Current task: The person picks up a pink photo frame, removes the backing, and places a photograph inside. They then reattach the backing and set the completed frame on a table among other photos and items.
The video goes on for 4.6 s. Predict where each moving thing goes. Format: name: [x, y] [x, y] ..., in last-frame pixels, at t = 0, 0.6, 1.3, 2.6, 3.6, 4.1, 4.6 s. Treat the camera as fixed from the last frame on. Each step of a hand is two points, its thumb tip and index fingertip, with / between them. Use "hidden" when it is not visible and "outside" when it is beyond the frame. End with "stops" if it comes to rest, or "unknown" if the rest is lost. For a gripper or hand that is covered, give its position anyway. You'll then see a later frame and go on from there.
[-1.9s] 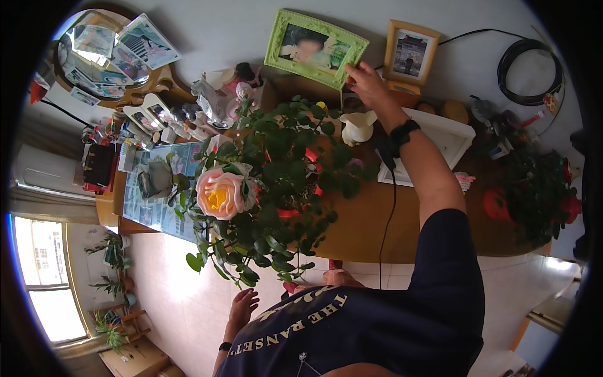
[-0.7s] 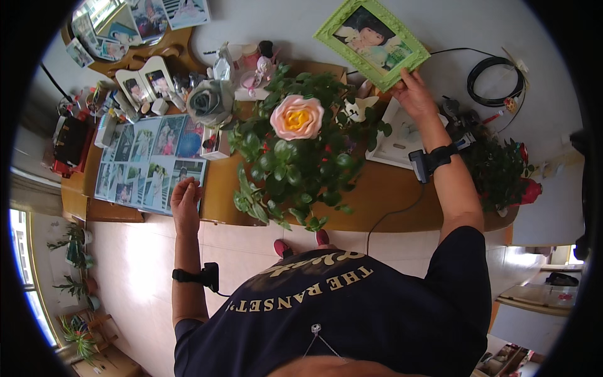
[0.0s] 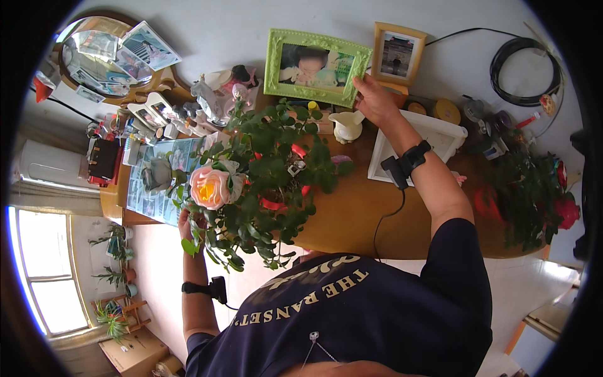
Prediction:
green photo frame: [317, 68] [299, 71] [298, 77] [297, 82] [298, 82] [298, 83] [293, 84]
right hand: [355, 77]/[347, 73] [333, 76]/[326, 74] [320, 76]/[321, 73] [317, 78]/[324, 77] [321, 79]/[328, 76] [322, 77]/[329, 66] [371, 181]/[370, 178]

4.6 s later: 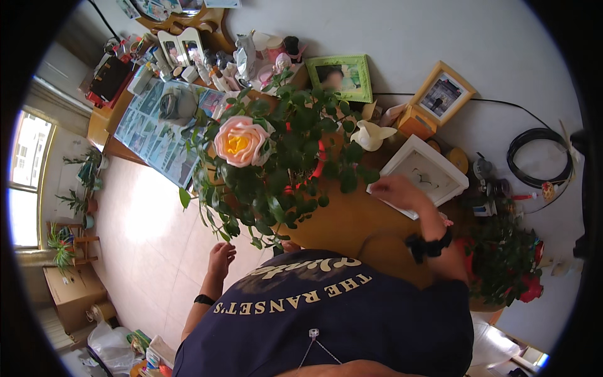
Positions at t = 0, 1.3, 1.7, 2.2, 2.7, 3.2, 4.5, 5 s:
left hand: [226, 242]/[229, 245] [278, 367]/[281, 369] [292, 373]/[297, 373] outside outside outside outside outside
right hand: [375, 195]/[374, 192] [259, 330]/[256, 325] [244, 360]/[241, 356] [222, 365]/[220, 361] [215, 369]/[214, 365] outside stops

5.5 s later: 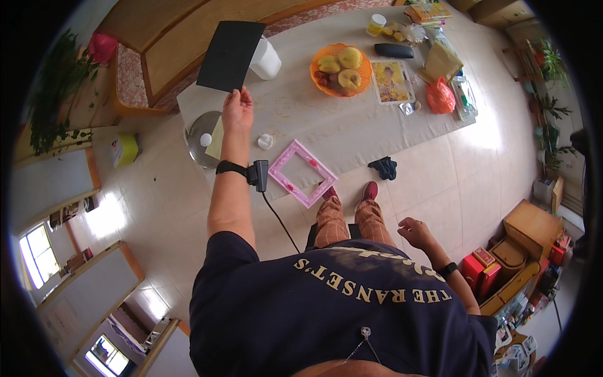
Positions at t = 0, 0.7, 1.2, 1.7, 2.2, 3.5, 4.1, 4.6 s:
pink photo frame: [302, 172] [302, 172] [302, 169] [266, 179] [320, 150] [392, 271] [320, 244] [240, 213]
black backing board: [231, 57] [252, 65] stops
left hand: [235, 89]/[234, 90] [252, 101]/[258, 106] [305, 191]/[302, 193] [271, 203]/[267, 199] [304, 169]/[305, 165] [363, 254]/[371, 256] [295, 214]/[303, 208] [214, 213]/[220, 204]
right hand: [400, 230]/[401, 225] [399, 233]/[401, 228] [399, 233]/[401, 228] [397, 228]/[398, 224] [395, 247]/[398, 243] [416, 264]/[402, 260] [358, 230]/[351, 224] [272, 142]/[270, 139]

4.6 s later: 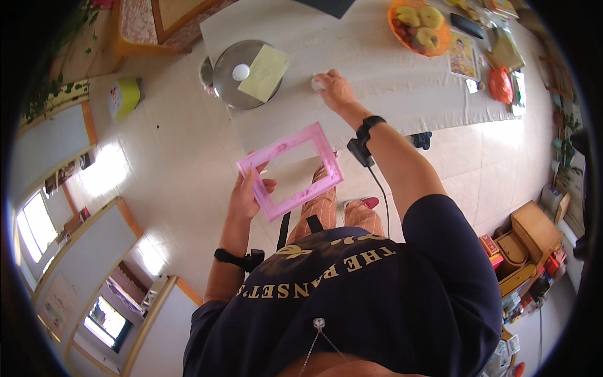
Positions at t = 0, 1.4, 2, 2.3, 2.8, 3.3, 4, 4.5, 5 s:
pink photo frame: [290, 171] [388, 133] [396, 151] [405, 164] [418, 199] [416, 200] [422, 160] [421, 168] [418, 159]
crumpled white tissue: [318, 83] hidden [415, 152] [435, 137] hidden hidden hidden [397, 168] [412, 159]
left hand: [248, 168]/[253, 155] [319, 90]/[342, 85] [323, 93]/[344, 82] [339, 106]/[354, 98] [383, 138]/[391, 128] [382, 139]/[388, 120] [369, 105]/[379, 99] [384, 117]/[389, 100] [364, 106]/[375, 97]
right hand: [323, 86]/[321, 83] [339, 129]/[344, 117] [413, 144]/[422, 142] [434, 138]/[440, 136] [429, 131]/[440, 133] [447, 138]/[451, 137] [407, 164]/[410, 162] [399, 165]/[407, 161] [410, 154]/[412, 145]

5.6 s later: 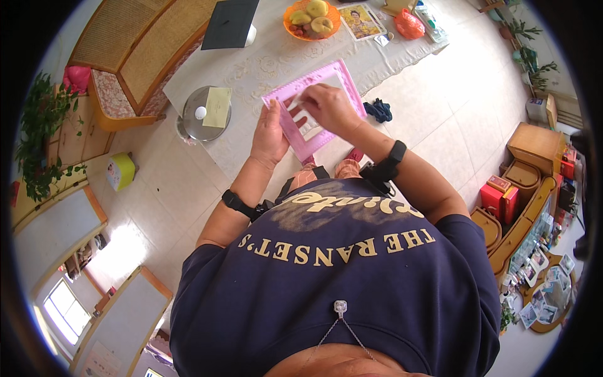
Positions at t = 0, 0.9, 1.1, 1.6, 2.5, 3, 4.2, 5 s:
pink photo frame: [315, 109] [316, 93] [311, 106] [309, 116] [311, 117] [295, 102] [291, 108] [308, 123]
crumpled white tissue: [297, 101] [350, 101] [355, 111] [354, 85] [289, 99] hidden [323, 101] [293, 79]
left hand: [272, 99]/[285, 92] [294, 139]/[260, 95] [251, 95]/[269, 91] [274, 110]/[282, 99] [280, 107]/[289, 99] [266, 96]/[275, 90] [255, 104]/[263, 99] [279, 114]/[288, 106]
right hand: [305, 102]/[306, 99] [350, 99]/[343, 100] [351, 112]/[341, 110] [354, 87]/[350, 80] [295, 99]/[291, 95] [291, 138]/[287, 135] [330, 101]/[329, 95] [297, 78]/[296, 75]

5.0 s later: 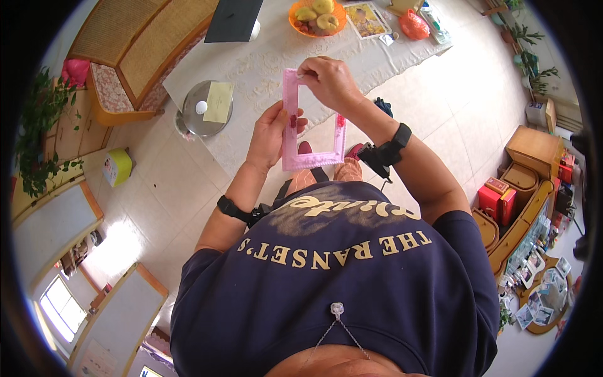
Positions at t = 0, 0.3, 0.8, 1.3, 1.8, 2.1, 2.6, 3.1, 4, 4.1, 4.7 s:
pink photo frame: [314, 120] [303, 104] [252, 116] [269, 117] [359, 110] [425, 183] [451, 242] [473, 265] [496, 263] [499, 262] [510, 248]
crumpled white tissue: [301, 74] [307, 93] [315, 118] [306, 84] hidden hidden hidden hidden hidden hidden hidden
left hand: [285, 110]/[293, 102] [272, 96]/[282, 89] [225, 116]/[229, 112] [239, 113]/[248, 112] [336, 88]/[345, 94] [408, 136]/[409, 144] [460, 210]/[454, 215] [486, 234]/[480, 229] [504, 245]/[501, 245] [508, 246]/[505, 246] [520, 235]/[518, 236]
right hand: [304, 74]/[304, 71] [283, 120]/[283, 119] [319, 119]/[320, 115] [317, 85]/[316, 75] [410, 151]/[409, 149] [421, 229]/[443, 227] [440, 267]/[445, 266] [465, 272]/[462, 268] [488, 280]/[488, 272] [491, 278]/[490, 270] [495, 273]/[492, 268]

